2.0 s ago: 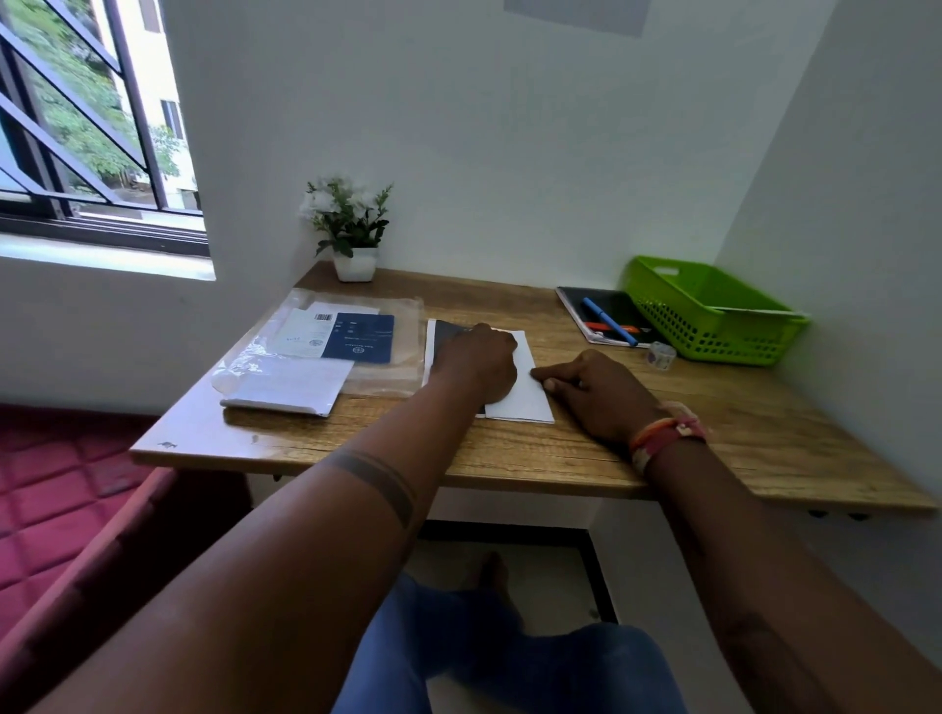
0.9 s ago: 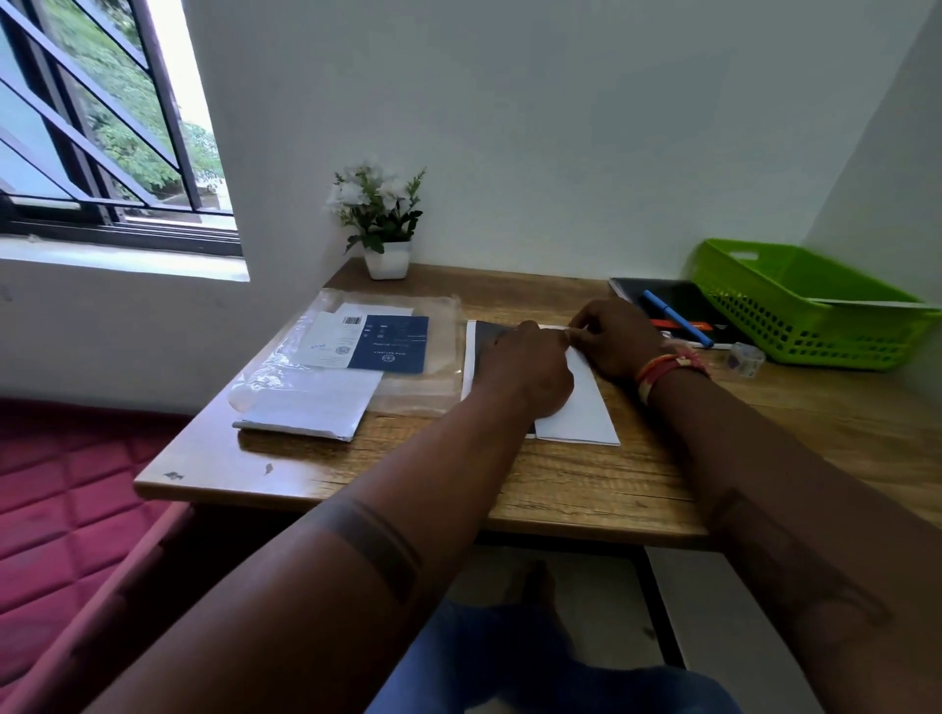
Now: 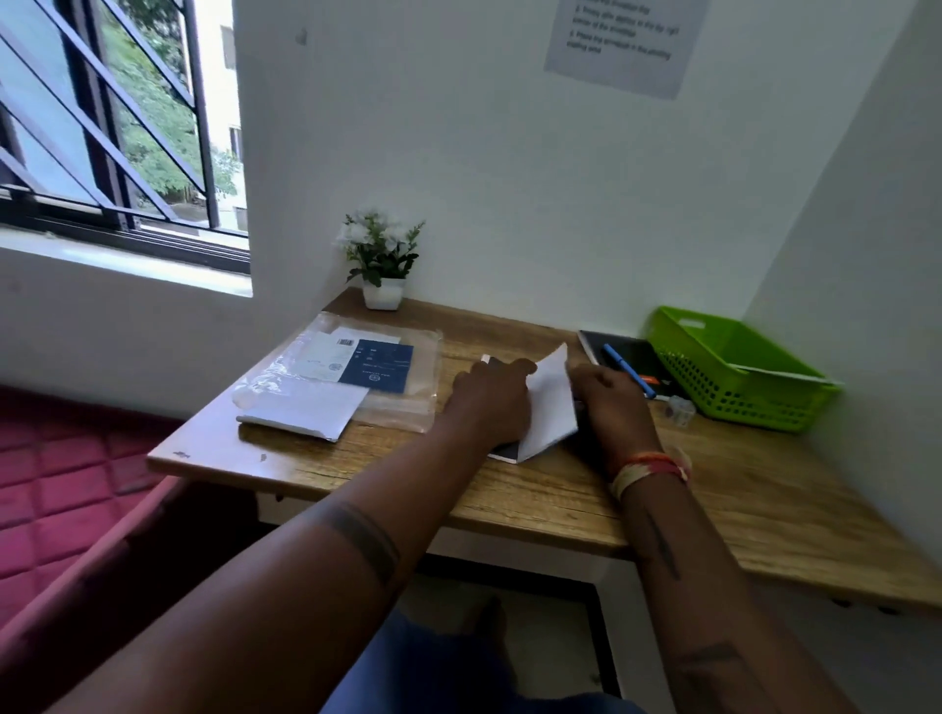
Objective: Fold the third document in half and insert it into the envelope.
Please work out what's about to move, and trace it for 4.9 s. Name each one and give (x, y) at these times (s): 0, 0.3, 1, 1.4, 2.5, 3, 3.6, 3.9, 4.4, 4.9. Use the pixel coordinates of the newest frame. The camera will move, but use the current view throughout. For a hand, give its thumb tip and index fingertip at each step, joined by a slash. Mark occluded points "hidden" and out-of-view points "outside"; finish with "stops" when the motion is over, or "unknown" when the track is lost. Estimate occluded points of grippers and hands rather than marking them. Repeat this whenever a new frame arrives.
folded white document: (542, 406) (504, 405) (510, 425) (511, 417) (510, 416) (512, 412) (515, 416) (513, 413) (507, 400) (507, 400)
white envelope: (305, 406) (305, 406) (305, 406) (305, 406) (305, 406) (305, 406) (305, 406) (305, 406) (314, 406) (331, 340)
left hand: (525, 395)/(530, 366) (502, 341)/(499, 340) (506, 392)/(514, 375) (507, 401)/(509, 382) (505, 405)/(506, 382) (507, 400)/(507, 387) (509, 397)/(510, 374) (501, 389)/(511, 366) (240, 401)/(272, 379) (293, 315)/(287, 318)
right hand: (569, 364)/(564, 370) (523, 394)/(512, 396) (521, 409)/(513, 404) (518, 379)/(528, 383) (532, 447)/(521, 414) (531, 400)/(515, 383) (519, 367)/(513, 360) (532, 367)/(520, 371) (300, 455)/(321, 421) (301, 306)/(296, 316)

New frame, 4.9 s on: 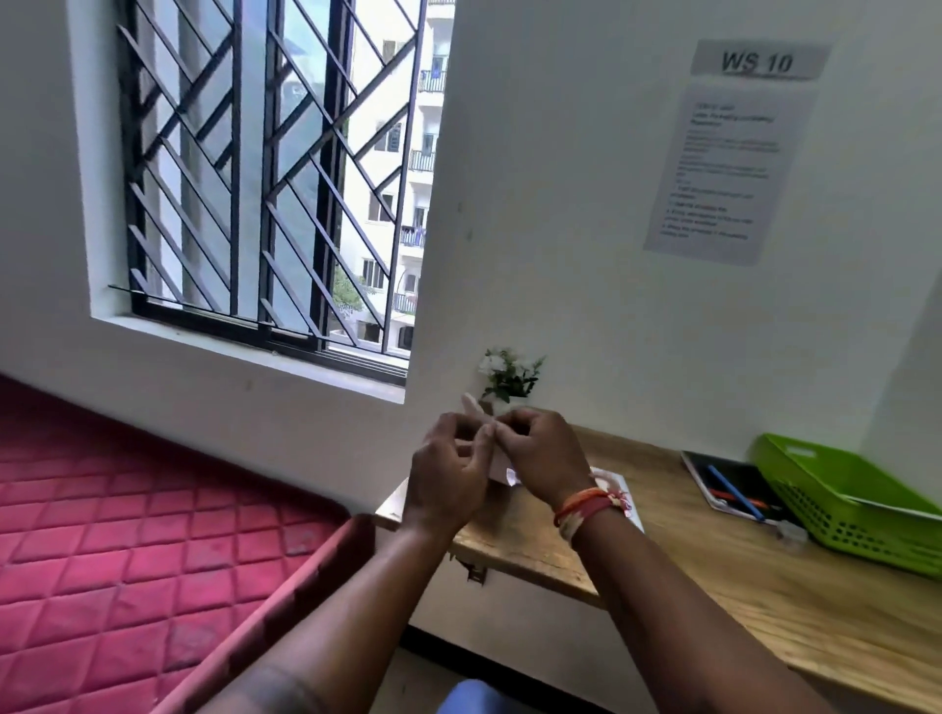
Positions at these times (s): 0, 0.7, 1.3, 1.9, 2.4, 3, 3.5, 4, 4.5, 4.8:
folded white document: (618, 493) (618, 493) (618, 493) (618, 493) (637, 487) (685, 460) (682, 459) (676, 466) (668, 462) (664, 461)
white envelope: (493, 445) (517, 496) (500, 478) (510, 472) (518, 473) (520, 472) (517, 472) stops
left hand: (488, 428)/(482, 429) (582, 422)/(581, 416) (592, 474)/(599, 462) (627, 497)/(620, 477) (627, 507)/(623, 477) (626, 504)/(620, 482) (629, 507)/(619, 481) (629, 507)/(619, 481) (629, 510)/(612, 477) (631, 506)/(611, 474)
right hand: (492, 422)/(486, 428) (618, 447)/(619, 452) (609, 476)/(609, 460) (649, 470)/(649, 444) (647, 473)/(645, 448) (675, 461)/(664, 458) (681, 455)/(674, 452) (676, 461)/(671, 458) (650, 465)/(656, 457) (631, 471)/(644, 468)

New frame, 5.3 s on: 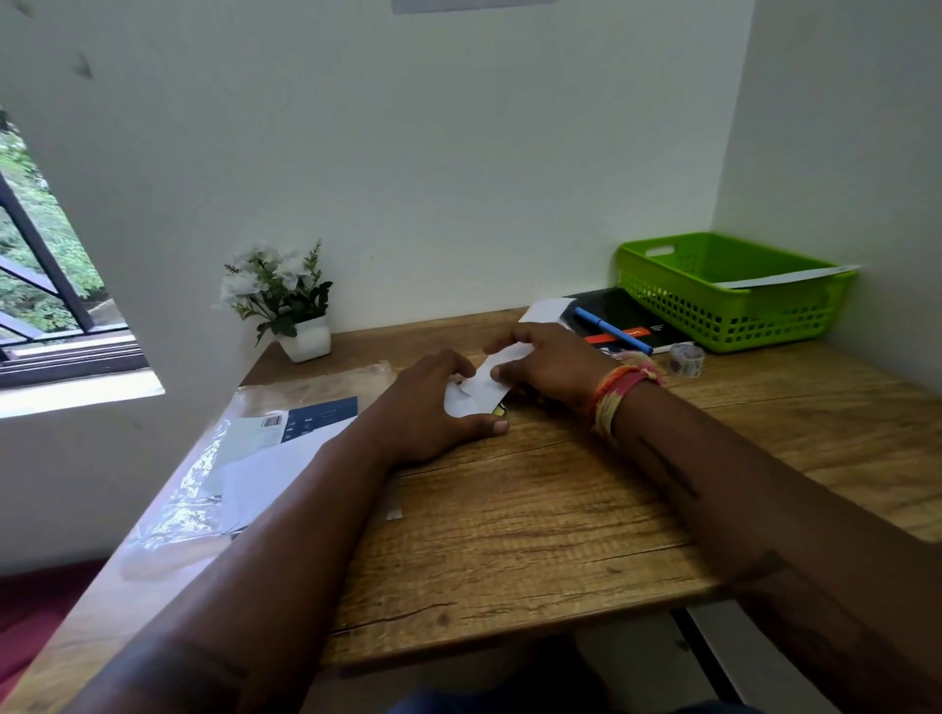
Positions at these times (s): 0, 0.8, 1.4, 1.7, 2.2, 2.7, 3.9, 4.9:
folded white document: (511, 352) (501, 362) (489, 384) (487, 387) hidden hidden hidden hidden
left hand: (506, 422)/(476, 368) (514, 422)/(482, 354) (514, 421)/(483, 348) (516, 419)/(485, 346) (514, 420)/(485, 346) (516, 424)/(489, 349) (499, 431)/(474, 379) (456, 407)/(466, 390)
right hand: (494, 365)/(487, 352) (527, 334)/(521, 322) (490, 359)/(493, 351) (487, 370)/(484, 374) (476, 361)/(479, 374) (481, 371)/(475, 378) (466, 382)/(475, 410) (468, 419)/(484, 415)

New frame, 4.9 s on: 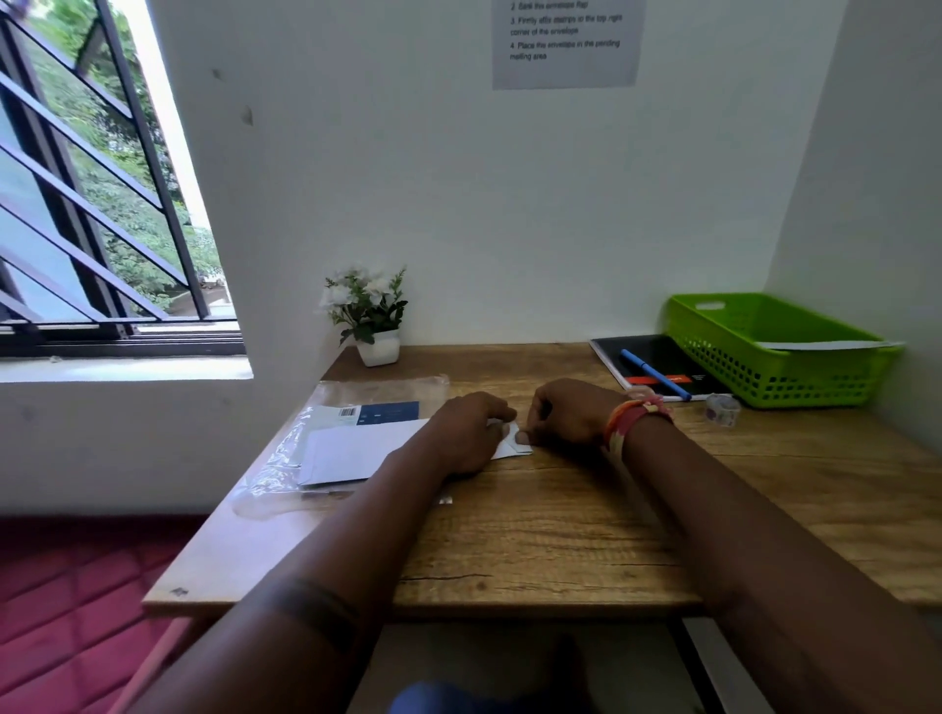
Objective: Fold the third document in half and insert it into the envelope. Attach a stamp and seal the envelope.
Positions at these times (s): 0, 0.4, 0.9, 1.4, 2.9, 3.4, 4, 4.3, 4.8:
white envelope: (409, 445) (404, 445) (412, 438) (454, 407) (616, 459) (637, 461) (634, 465) (626, 467) (626, 467)
small clear tape roll: (721, 409) (721, 409) (721, 409) (721, 409) (721, 409) (721, 409) (724, 409) (709, 401) (678, 394)
left hand: (505, 422)/(515, 409) (517, 423)/(515, 412) (512, 405)/(509, 410) (543, 382)/(528, 383) (612, 459)/(603, 424) (599, 459)/(566, 421) (642, 445)/(635, 421) (656, 393)/(658, 398) (669, 393)/(671, 376)
right hand: (516, 433)/(530, 432) (522, 443)/(530, 438) (522, 446)/(528, 432) (548, 394)/(550, 418) (614, 455)/(609, 423) (691, 465)/(698, 429) (737, 407)/(740, 389) (701, 406)/(709, 405) (690, 411)/(686, 399)

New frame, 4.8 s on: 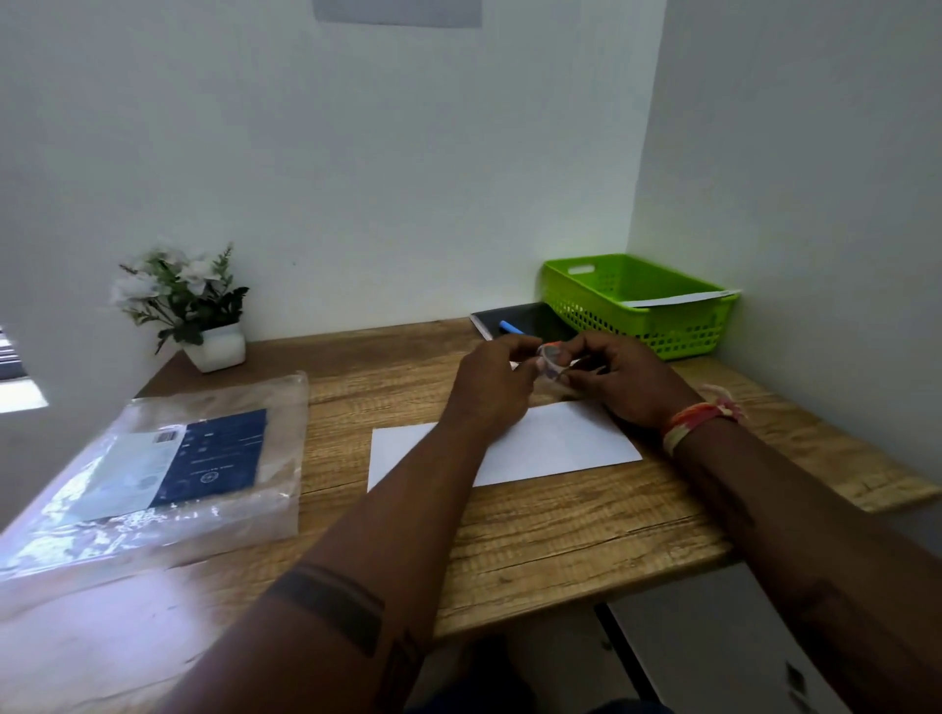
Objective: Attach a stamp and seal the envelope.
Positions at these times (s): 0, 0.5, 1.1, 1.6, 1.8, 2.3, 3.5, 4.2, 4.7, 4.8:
small clear tape roll: (552, 362) (558, 361) (558, 353) (590, 358) hidden hidden hidden hidden (596, 360) (596, 360)
small pink stamp: hidden hidden hidden hidden hidden (559, 345) (556, 339) (563, 351) (594, 399) (591, 402)
left hand: (542, 363)/(543, 344) (549, 354)/(554, 349) (542, 342)/(540, 342) (548, 344)/(547, 347) (555, 347)/(557, 349) (561, 348)/(539, 339) (560, 343)/(534, 333) (559, 354)/(541, 341) (568, 403)/(578, 405) (566, 400)/(576, 399)
right hand: (563, 379)/(558, 367) (562, 374)/(556, 366) (565, 363)/(566, 361) (582, 353)/(587, 349) (579, 326)/(577, 334) (565, 344)/(572, 319) (558, 343)/(563, 316) (565, 340)/(563, 342) (593, 383)/(596, 389) (590, 388)/(592, 391)

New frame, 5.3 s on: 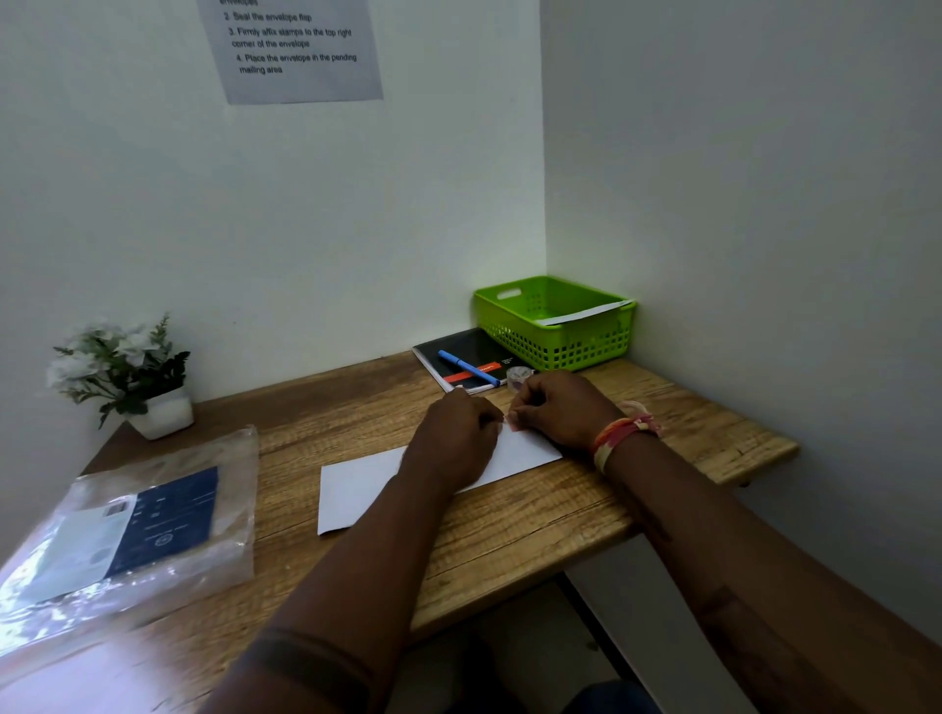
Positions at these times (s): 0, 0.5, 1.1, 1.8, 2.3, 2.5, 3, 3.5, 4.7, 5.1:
left hand: (495, 413)/(505, 409) (498, 420)/(509, 416) (512, 411)/(507, 412) (521, 417)/(506, 420) (511, 410)/(495, 411) (513, 409)/(497, 411) (510, 409)/(495, 412) (510, 409)/(497, 414) (508, 409)/(496, 415) (502, 407)/(492, 411)
right hand: (511, 419)/(512, 421) (512, 421)/(515, 405) (515, 421)/(520, 400) stops

